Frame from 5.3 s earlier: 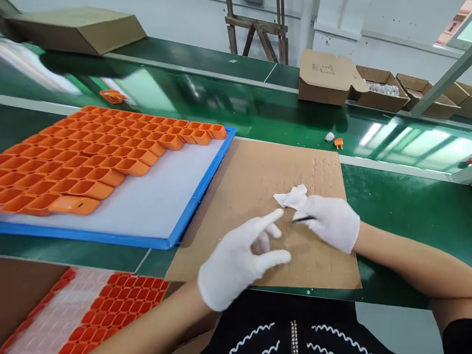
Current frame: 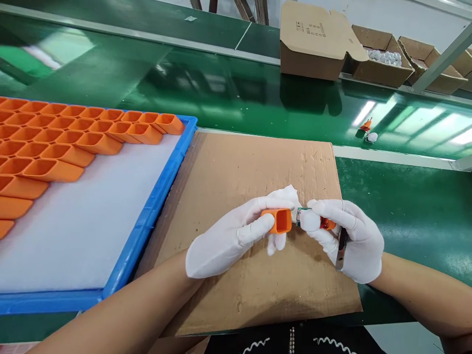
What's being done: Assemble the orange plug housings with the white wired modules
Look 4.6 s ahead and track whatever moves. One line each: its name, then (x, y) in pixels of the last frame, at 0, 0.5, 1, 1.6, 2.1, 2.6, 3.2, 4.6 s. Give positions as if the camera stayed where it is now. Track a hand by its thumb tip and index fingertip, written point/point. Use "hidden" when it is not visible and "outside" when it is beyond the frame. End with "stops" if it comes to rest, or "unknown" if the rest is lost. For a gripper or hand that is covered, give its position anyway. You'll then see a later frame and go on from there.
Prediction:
metal tweezers: hidden hidden hidden (313, 268) (303, 263) hidden hidden (334, 228)
orange plug housing: (277, 220) (278, 224) (279, 226) (280, 227) (280, 220) (283, 221) (286, 226) (288, 234)
white wired module with orange plug: hidden hidden hidden (296, 232) (299, 224) (300, 228) (303, 234) (307, 236)
left hand: (286, 214)/(302, 220) (285, 222)/(301, 215) (290, 227)/(302, 216) (294, 231)/(307, 216) (295, 222)/(305, 214) (293, 229)/(303, 206) (292, 236)/(305, 214) (293, 231)/(308, 221)

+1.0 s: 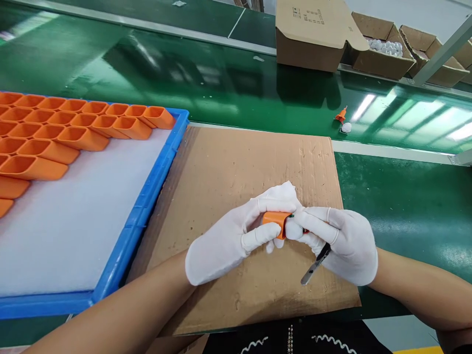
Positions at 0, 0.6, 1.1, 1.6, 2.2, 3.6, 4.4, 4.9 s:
metal tweezers: hidden (311, 265) (301, 261) hidden hidden (333, 225) (344, 217) (304, 267)
orange plug housing: (277, 224) (278, 225) (277, 218) (281, 219) (283, 224) (286, 232) (279, 231) (279, 236)
white wired module with orange plug: hidden (294, 230) (297, 221) (299, 225) (301, 232) (305, 234) (286, 249) (283, 256)
left hand: (287, 225)/(300, 213) (292, 229)/(305, 213) (293, 220)/(303, 211) (291, 227)/(301, 203) (290, 235)/(303, 211) (291, 229)/(306, 219) (282, 245)/(299, 228) unknown

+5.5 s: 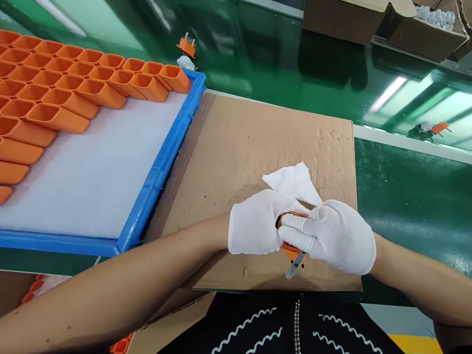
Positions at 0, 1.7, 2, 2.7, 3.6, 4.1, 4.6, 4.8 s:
metal tweezers: (297, 263) (379, 189) (342, 209) (336, 207) (331, 213) (334, 211) (331, 217) (330, 218)
left hand: (296, 239)/(302, 236) (275, 232)/(305, 226) (275, 235)/(301, 231) (277, 238)/(301, 231) (270, 238)/(299, 232) (271, 238)/(298, 232) stops
right hand: (295, 226)/(290, 234) (359, 192)/(385, 184) (333, 223)/(352, 207) (327, 217)/(346, 204) (318, 225)/(334, 211) (320, 222)/(336, 210) (317, 229)/(334, 215) (320, 233)/(336, 216)

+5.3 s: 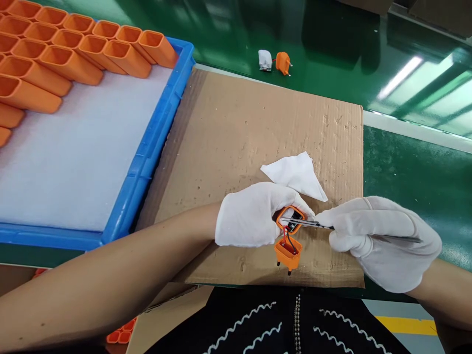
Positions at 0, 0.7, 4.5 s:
metal tweezers: (350, 231) (375, 177) (300, 154)
orange plug housing: (291, 219) (294, 205) hidden
white wired module with orange plug: (288, 242) (305, 224) hidden
white wired module with orange plug: (274, 62) (274, 62) (265, 174)
left hand: (266, 232)/(296, 227) (301, 225)/(312, 214) unknown
right hand: (326, 245)/(348, 227) (381, 160)/(380, 163) (268, 177)/(270, 170)

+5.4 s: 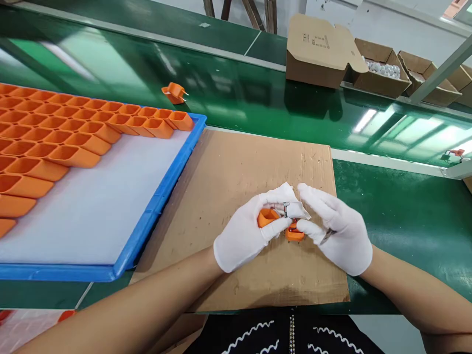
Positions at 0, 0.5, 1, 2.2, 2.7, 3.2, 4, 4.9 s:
metal tweezers: (327, 234) (328, 241) hidden (332, 218) (335, 228) (319, 243) (310, 252) (334, 218)
orange plug housing: (268, 217) (268, 228) (270, 220) (272, 214) (276, 215) (280, 221) (285, 228) (284, 232)
white wired module with orange plug: (296, 218) (300, 229) (298, 223) (310, 210) (310, 216) (300, 222) (299, 230) (303, 239)
left hand: (289, 220)/(285, 203) (289, 230)/(289, 211) (294, 224)/(290, 215) (288, 225)/(276, 206) (291, 229)/(283, 209) (290, 231)/(293, 212) (292, 233)/(299, 219) (297, 247)/(298, 224)
right hand: (306, 217)/(291, 195) (298, 236)/(295, 197) unknown

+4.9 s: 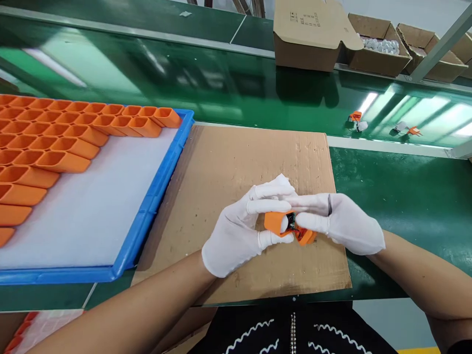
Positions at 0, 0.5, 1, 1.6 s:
metal tweezers: (329, 206) (325, 215) (315, 257) (318, 234)
orange plug housing: (277, 223) (284, 235) (285, 238) (278, 215)
white wired module with orange plug: (298, 229) (306, 248) (304, 234) (288, 225)
left hand: (292, 237)/(291, 214) (303, 250)/(308, 224) (313, 250)/(317, 217) (283, 216)/(297, 207)
right hand: (290, 221)/(281, 209) (282, 244)/(288, 238) (277, 230)/(282, 234) (298, 226)/(277, 215)

